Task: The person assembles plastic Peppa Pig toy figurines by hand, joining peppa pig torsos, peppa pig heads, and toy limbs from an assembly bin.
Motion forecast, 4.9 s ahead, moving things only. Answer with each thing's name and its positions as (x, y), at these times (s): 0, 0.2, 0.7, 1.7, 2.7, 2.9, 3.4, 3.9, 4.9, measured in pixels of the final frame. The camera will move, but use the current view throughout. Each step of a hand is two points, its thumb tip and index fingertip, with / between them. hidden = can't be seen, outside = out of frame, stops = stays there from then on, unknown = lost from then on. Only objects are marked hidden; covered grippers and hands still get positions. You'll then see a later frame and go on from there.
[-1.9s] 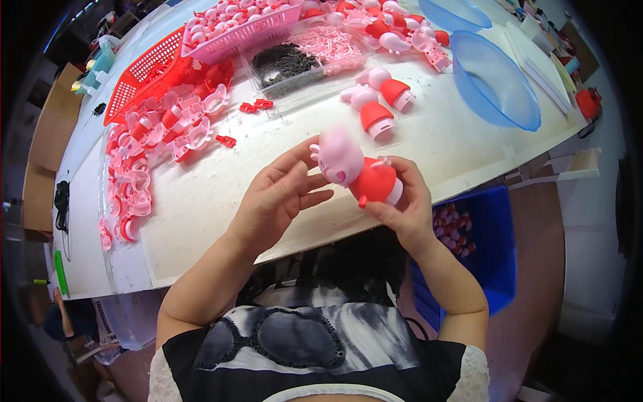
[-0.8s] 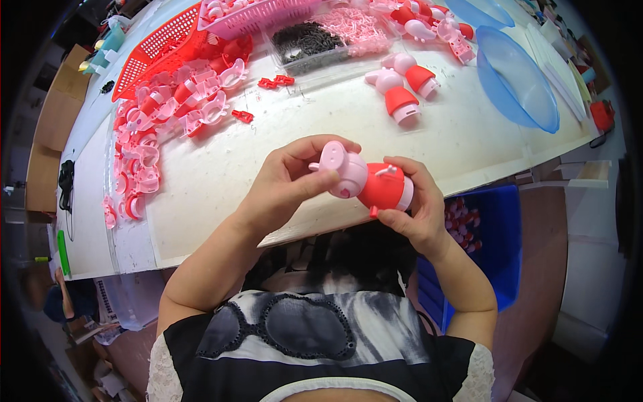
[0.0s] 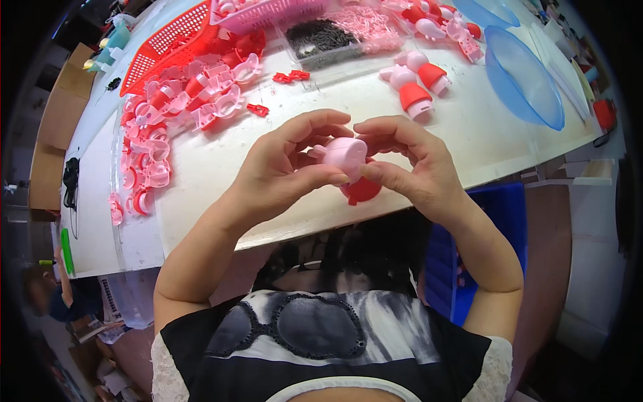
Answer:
assembled Peppa Pig figurine: (352, 168) (316, 139) (301, 122) (292, 86) (272, 88) (279, 93) (267, 108) (277, 129) (256, 99)
left hand: (345, 177)/(347, 123) (319, 149)/(313, 87) (299, 136)/(299, 94) (236, 94)/(258, 76) (260, 112)/(245, 71) (249, 98)/(279, 98) (266, 129)/(264, 91) (279, 145)/(281, 105) (225, 112)/(229, 83)
right hand: (363, 175)/(358, 142) (333, 136)/(323, 110) (303, 115)/(299, 94) (326, 51)/(305, 66) (307, 56)/(304, 75) (297, 68)/(303, 71) (283, 115)/(277, 83) (286, 130)/(285, 104) (272, 130)/(276, 80)

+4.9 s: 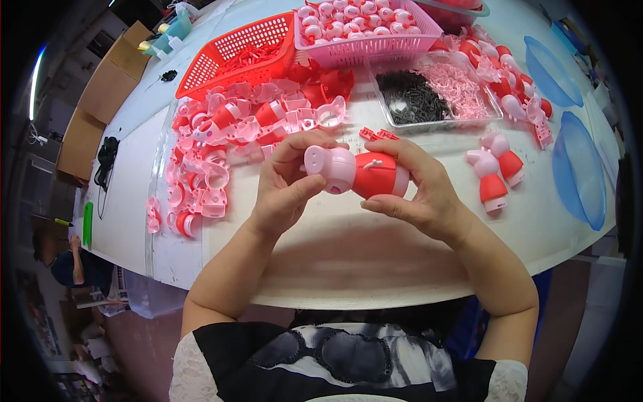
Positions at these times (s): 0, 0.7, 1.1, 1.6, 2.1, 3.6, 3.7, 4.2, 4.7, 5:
assembled Peppa Pig figurine: (356, 172) (361, 182) (354, 178) (361, 183) (358, 180) (347, 171) (337, 183) (337, 180) (335, 190) (344, 183)
left hand: (322, 182)/(325, 141) (337, 214)/(336, 163) (340, 208)/(340, 160) (349, 208)/(350, 166) (345, 201)/(345, 157) (337, 204)/(344, 140) (343, 210)/(354, 151) (338, 199)/(351, 156) (339, 216)/(355, 157) (338, 211)/(364, 154)
right hand: (367, 210)/(375, 151) (368, 212)/(375, 160) (370, 206)/(380, 151) (387, 187)/(389, 174) (388, 186)/(391, 177) (365, 218)/(369, 163) (360, 222)/(362, 171) (354, 211)/(355, 177) (350, 232)/(361, 174) (352, 228)/(350, 179)

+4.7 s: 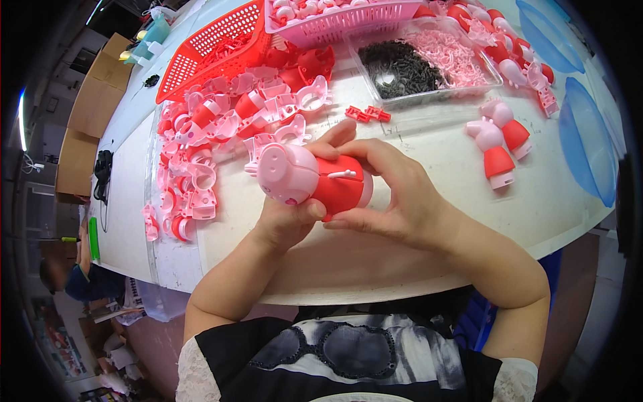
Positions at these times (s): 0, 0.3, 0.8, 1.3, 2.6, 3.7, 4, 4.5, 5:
assembled Peppa Pig figurine: (316, 178) (329, 169) (326, 158) (327, 171) (317, 158) (522, 30) (590, 132) (581, 133) (591, 149)
left hand: (319, 209)/(337, 138) (315, 204)/(348, 134) (307, 186)/(342, 131) (329, 226)/(354, 139) (310, 163)/(342, 135) (297, 154)/(310, 117) (294, 228)/(345, 146) outside outside
right hand: (338, 223)/(345, 157) (339, 219)/(335, 164) (340, 201)/(331, 154) (337, 212)/(335, 160) (337, 182)/(337, 146) (535, 38)/(502, 32) (589, 119)/(585, 130) (573, 144)/(579, 127) (518, 117)/(520, 89)

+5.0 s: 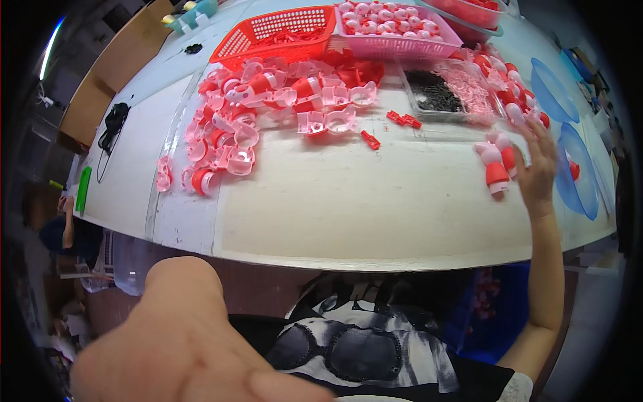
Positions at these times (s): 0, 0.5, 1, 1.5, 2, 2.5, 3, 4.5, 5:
pink and red pig half shell: (199, 144) (199, 144) (198, 138) (317, 174) (371, 173) (358, 163) (375, 142) (361, 128) (365, 130)
small red plastic lever: (396, 118) (396, 118) (396, 118) (396, 118) (396, 118) (396, 118) hidden (401, 141) (403, 143)
left hand: outside (172, 137)/(176, 129) (196, 154)/(195, 148) (299, 188)/(307, 176) (190, 143)/(173, 128) (171, 143)/(158, 128) (355, 123)/(383, 135) (341, 113)/(371, 116) (343, 116)/(370, 119)
right hand: (518, 144)/(521, 121) (349, 201)/(335, 191) (351, 196)/(345, 188) (361, 176)/(349, 151) (369, 166)/(360, 160) (361, 157)/(356, 150) (382, 137)/(380, 127) (417, 146)/(410, 138) (403, 151)/(409, 140)

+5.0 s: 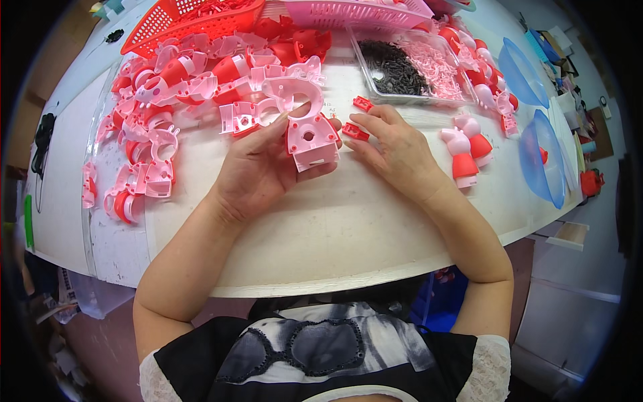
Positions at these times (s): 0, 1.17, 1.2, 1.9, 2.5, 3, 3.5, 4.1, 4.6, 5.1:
pink and red pig half shell: (308, 123) (333, 145) (335, 146) (347, 155) (338, 159) (330, 138) (325, 138) (338, 151) (347, 157) (346, 159)
small red plastic lever: (355, 132) (367, 137) (368, 139) (346, 167) (335, 174) (328, 154) (330, 157) (339, 168) (347, 174) (349, 175)
pink face ball with red stem: hidden hidden hidden hidden hidden hidden outside (393, 87) (369, 129) (362, 132)
left hand: (280, 109)/(315, 106) (312, 137)/(336, 135) (314, 138)/(338, 137) (329, 152)/(355, 152) (334, 171)/(353, 162) (311, 143)/(344, 139) (304, 143)/(339, 136) (311, 143)/(353, 153) (324, 152)/(357, 160) (327, 153)/(360, 161)
right hand: (355, 142)/(361, 126) (388, 123)/(380, 118) (389, 125)/(381, 120) (370, 170)/(365, 160) (357, 180)/(358, 172) (395, 64)/(394, 54) (380, 5)/(390, 1) (410, 99)/(391, 64) (385, 142)/(363, 116) (378, 146)/(355, 119)

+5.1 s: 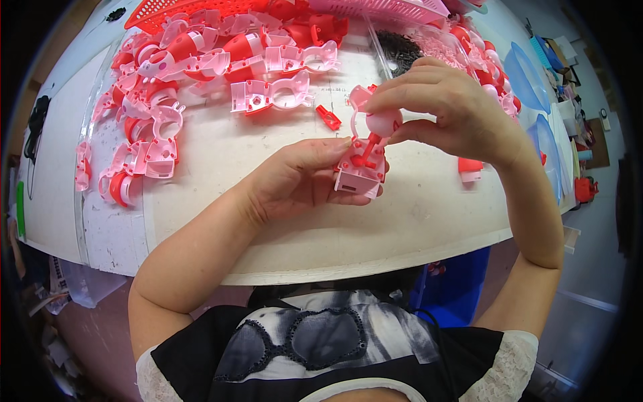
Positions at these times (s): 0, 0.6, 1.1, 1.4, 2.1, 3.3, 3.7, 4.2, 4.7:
pink and red pig half shell: (364, 145) (361, 142) (362, 142) (359, 136) (345, 135) (346, 137) (348, 133) (354, 141) (354, 143)
small red plastic lever: (362, 162) (360, 159) (362, 159) (357, 154) (345, 152) (345, 153) (349, 151) (356, 159) (356, 162)
pink face ball with red stem: (384, 120) (382, 118) (371, 122) (360, 114) (343, 113) (341, 114) (344, 111) (351, 119) (349, 121)
small pink toy arm: hidden hidden hidden hidden hidden (435, 78) (392, 116) (391, 137) (383, 149)
left hand: (348, 137)/(375, 149) (343, 132)/(372, 144) (345, 130)/(372, 142) (342, 134)/(369, 138) (328, 136)/(361, 137) (332, 134)/(358, 134) (334, 127)/(360, 131) (351, 140)/(364, 140) (347, 148)/(361, 147)
right hand: (398, 134)/(378, 105) (396, 136)/(377, 110) (389, 137)/(367, 118) (409, 117)/(385, 104) (465, 73)/(461, 64) (446, 71)/(438, 68) (409, 117)/(400, 114) (394, 135)/(388, 126) (383, 140)/(378, 143)

